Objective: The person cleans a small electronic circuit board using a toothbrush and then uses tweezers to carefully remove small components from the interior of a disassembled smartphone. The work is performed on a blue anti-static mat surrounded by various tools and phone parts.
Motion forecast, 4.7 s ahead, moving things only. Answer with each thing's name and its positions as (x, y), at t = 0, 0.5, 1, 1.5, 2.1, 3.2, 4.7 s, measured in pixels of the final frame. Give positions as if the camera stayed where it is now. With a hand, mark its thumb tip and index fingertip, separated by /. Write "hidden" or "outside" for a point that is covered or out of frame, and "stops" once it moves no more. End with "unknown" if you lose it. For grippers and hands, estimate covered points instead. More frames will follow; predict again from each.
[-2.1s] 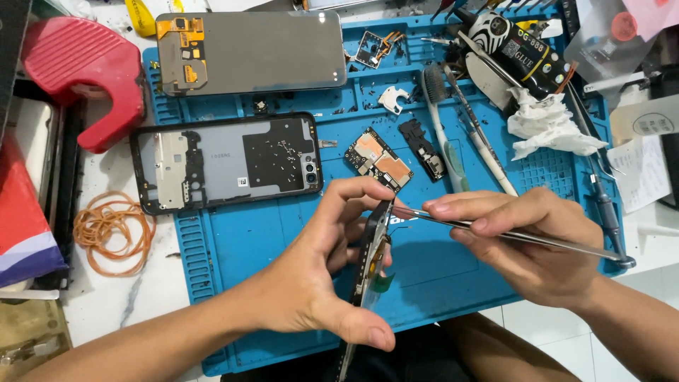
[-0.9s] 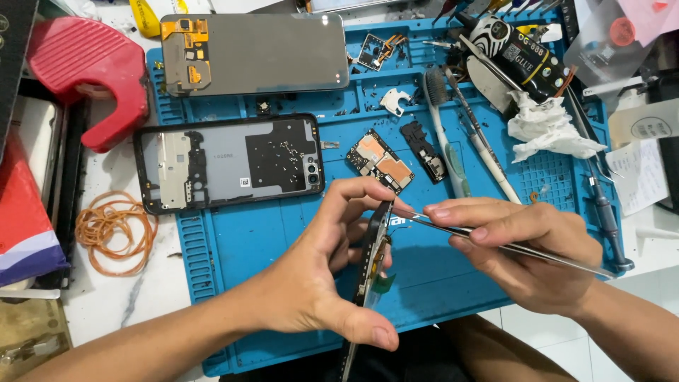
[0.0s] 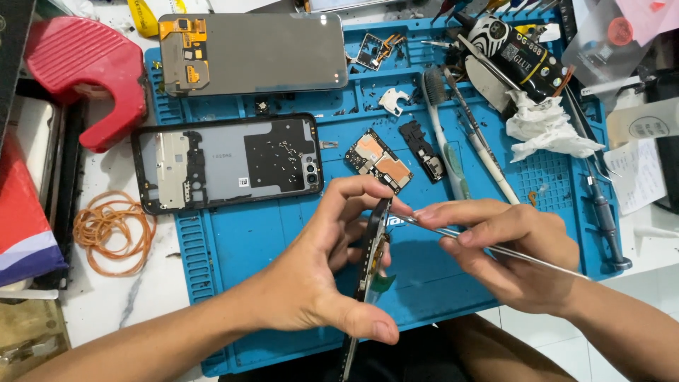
silver metal tweezers: (493, 247) (503, 214) (499, 239) (500, 234) (498, 230) (499, 254) (502, 264)
left hand: (386, 326)/(388, 195) (386, 330)/(392, 191) (385, 329)/(405, 184) stops
right hand: (452, 249)/(464, 242) (467, 239)/(484, 213) (459, 256)/(473, 234) (462, 250)/(474, 229) (458, 246)/(473, 229) (449, 261)/(474, 246) (458, 268)/(467, 251)

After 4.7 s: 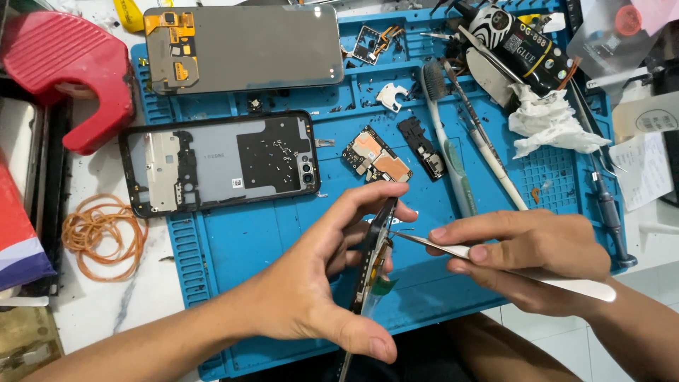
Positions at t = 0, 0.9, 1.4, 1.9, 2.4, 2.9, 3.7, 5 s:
silver metal tweezers: (504, 265) (501, 271) (501, 272) (504, 268) (502, 269) (505, 272) (462, 264) (551, 145)
left hand: (382, 343)/(404, 186) (381, 344)/(405, 187) (381, 342)/(404, 186) (381, 340)/(404, 187) (380, 342)/(404, 187) (381, 344)/(404, 187) (388, 337)/(403, 188) (392, 321)/(399, 192)
right hand: (458, 269)/(467, 252) (450, 277)/(469, 266) (450, 277)/(470, 270) (456, 273)/(463, 253) (455, 275)/(461, 255) (456, 276)/(462, 258) (456, 269)/(431, 238) (536, 161)/(547, 149)

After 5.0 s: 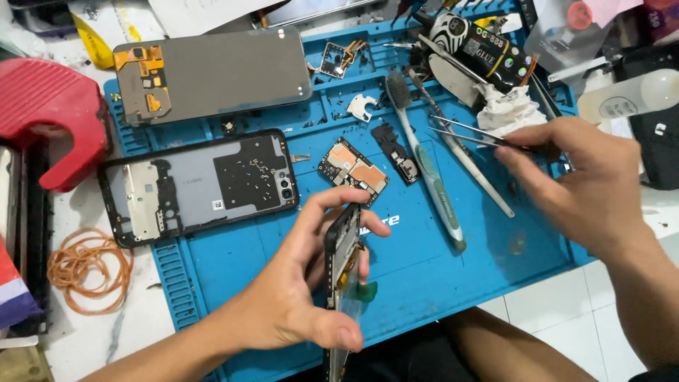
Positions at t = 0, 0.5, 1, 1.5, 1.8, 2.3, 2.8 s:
silver metal tweezers: (499, 141) (473, 134) stops
white-handled craft knife: (474, 172) (455, 160) (479, 182) (515, 215) (512, 218) (505, 226) (504, 229)
left hand: (351, 327)/(366, 199) (314, 353)/(366, 193) (320, 362)/(358, 192) (342, 355)/(360, 192) (344, 349)/(358, 191) (352, 347)/(358, 191) (364, 335)/(361, 190)
right hand: (502, 155)/(511, 142) (457, 168)/(453, 134) (396, 230)/(365, 210) (375, 230)/(364, 211) (371, 231)/(363, 211) (373, 228)/(367, 214) (372, 234)/(363, 210)

